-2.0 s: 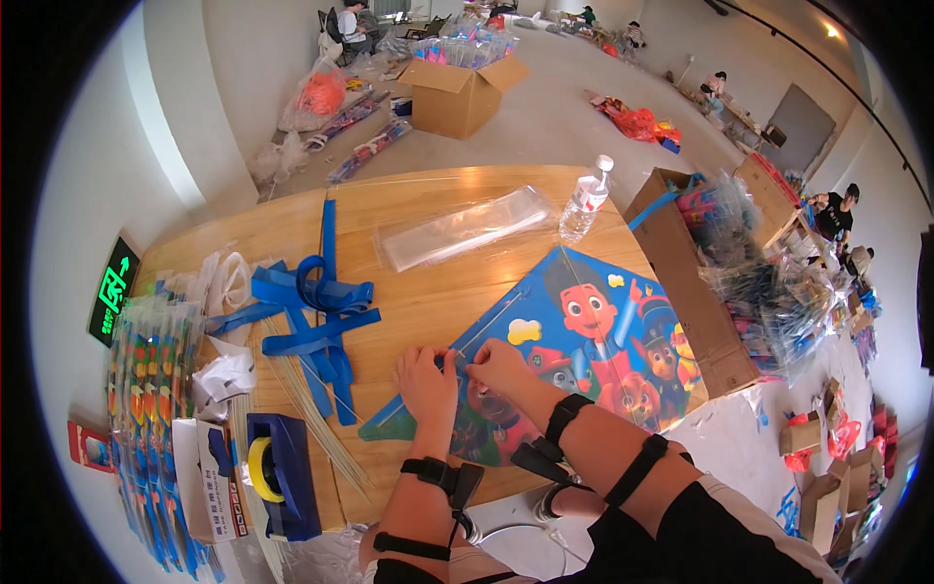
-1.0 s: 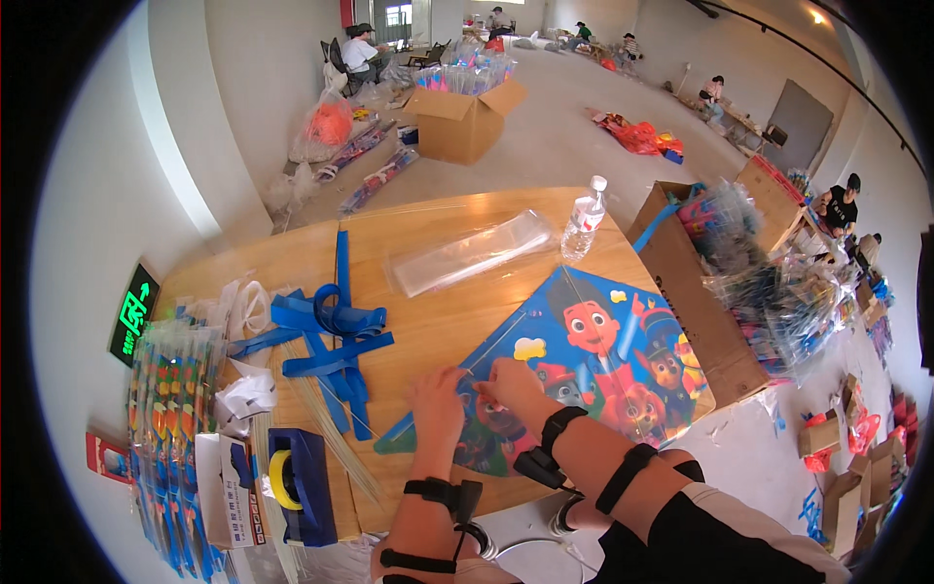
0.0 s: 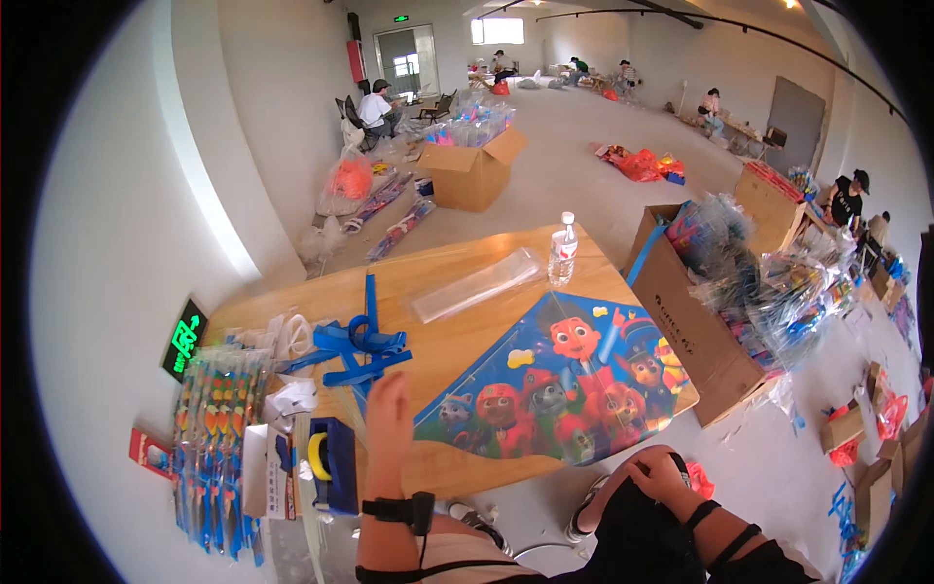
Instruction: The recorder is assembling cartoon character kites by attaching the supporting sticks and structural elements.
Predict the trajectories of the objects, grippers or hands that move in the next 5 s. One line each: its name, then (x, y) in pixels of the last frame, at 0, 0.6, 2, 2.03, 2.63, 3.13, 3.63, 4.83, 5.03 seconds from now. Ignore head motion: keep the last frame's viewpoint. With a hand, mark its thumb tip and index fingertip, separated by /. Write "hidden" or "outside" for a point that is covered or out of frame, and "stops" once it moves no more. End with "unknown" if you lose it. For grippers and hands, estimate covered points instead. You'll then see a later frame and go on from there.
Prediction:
small piece of clear tape: hidden hidden (332, 522) (337, 521) (542, 520) (546, 517) (547, 517) (486, 382) (486, 371)
left hand: (400, 397)/(405, 379) (296, 474)/(321, 484) (330, 528)/(333, 527) (325, 529)/(339, 525) (482, 550)/(549, 515) (522, 519)/(529, 506) (533, 515)/(533, 506) (475, 374)/(472, 375) (475, 368)/(469, 367)
right hand: (629, 470)/(633, 469) (627, 468)/(631, 469) (625, 464)/(630, 466) (622, 466)/(626, 466) (546, 534)/(541, 522) (563, 534)/(566, 533) (561, 534)/(560, 530) (494, 391)/(498, 396) (489, 376)/(499, 387)

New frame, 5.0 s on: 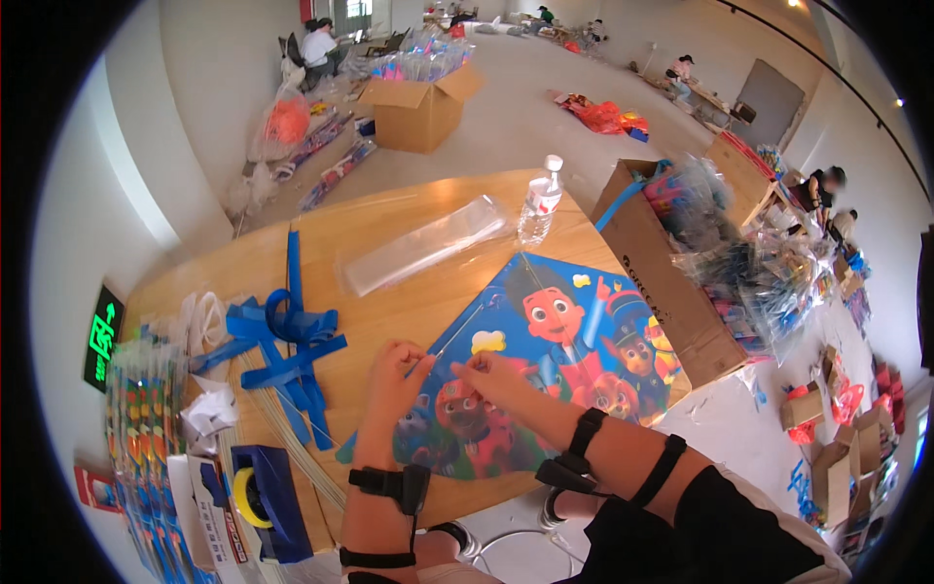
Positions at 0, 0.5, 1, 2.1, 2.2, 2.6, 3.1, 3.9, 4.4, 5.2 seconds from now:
left hand: (430, 360)/(423, 358) (432, 360)/(422, 360) (433, 360)/(422, 361) (434, 364)/(425, 363) (435, 364)/(425, 364) (431, 365)/(420, 366) (428, 381)/(430, 369) (355, 412)/(352, 399) (324, 454)/(316, 443) (339, 439)/(326, 435)
right hand: (450, 370)/(462, 380) (449, 370)/(456, 379) (446, 369)/(457, 380) (447, 373)/(466, 377) (447, 373)/(467, 377) (448, 375)/(476, 382) (442, 379)/(465, 383) (641, 482)/(642, 478) (637, 466)/(637, 465) (633, 464)/(635, 468)

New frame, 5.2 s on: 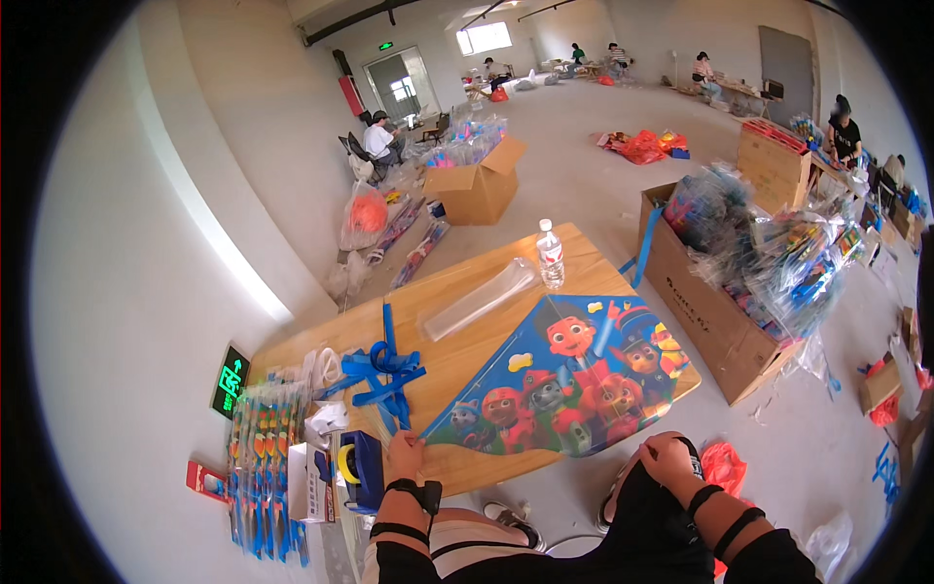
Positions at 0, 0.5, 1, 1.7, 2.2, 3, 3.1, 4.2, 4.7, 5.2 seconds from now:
left hand: (421, 440)/(412, 438) (418, 435)/(412, 434) (413, 432)/(410, 429) (423, 437)/(414, 434) (420, 432)/(414, 425) (433, 439)/(413, 426) (431, 440)/(413, 427) (491, 460)/(491, 453) (518, 418)/(503, 407) (505, 414)/(493, 417)

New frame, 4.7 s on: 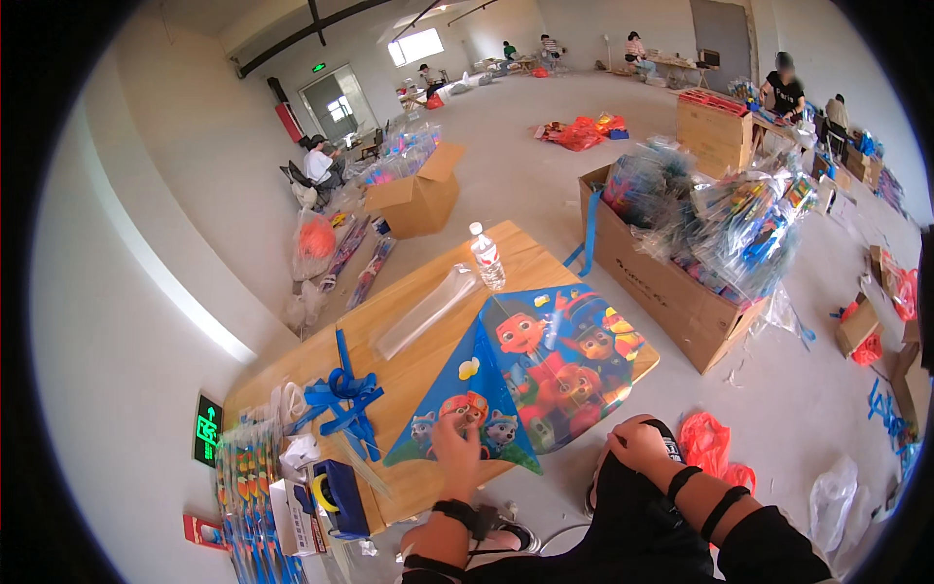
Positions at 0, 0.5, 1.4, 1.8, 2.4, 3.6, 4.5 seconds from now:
blue cartoon character kite: (536, 377) (532, 379) (491, 424) (483, 420) (470, 428) stops
thin kite support stick: hidden hidden hidden hidden hidden (369, 468) (511, 487)
left hand: (478, 424)/(462, 415) (468, 421)/(458, 426) (410, 467)/(396, 460) (515, 459)/(495, 432) (485, 451)/(459, 430) (384, 481)/(384, 491) (500, 511)/(498, 507)
right hand: (611, 438)/(620, 443) (609, 437)/(617, 441) (608, 438)/(618, 443) (610, 437)/(618, 441) (617, 432)/(627, 435) (617, 431)/(627, 434) (542, 498)/(536, 487)

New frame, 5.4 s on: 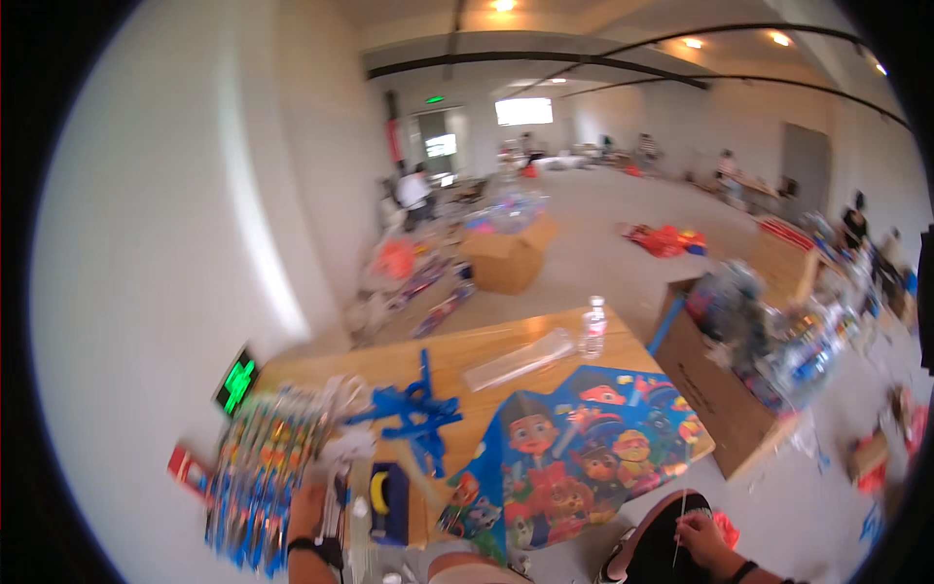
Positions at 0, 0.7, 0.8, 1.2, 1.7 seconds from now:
thin kite support stick: (680, 526) (675, 522) (676, 519) (676, 507) (738, 459)
left hand: (322, 492)/(320, 487) (320, 487)/(319, 481) (318, 487)/(317, 480) (307, 466)/(301, 456) (506, 525)/(493, 500)
right hand: (679, 528)/(680, 523) (672, 528)/(671, 525) (672, 529)/(671, 525) (671, 526)/(668, 524) (703, 484)/(702, 485)

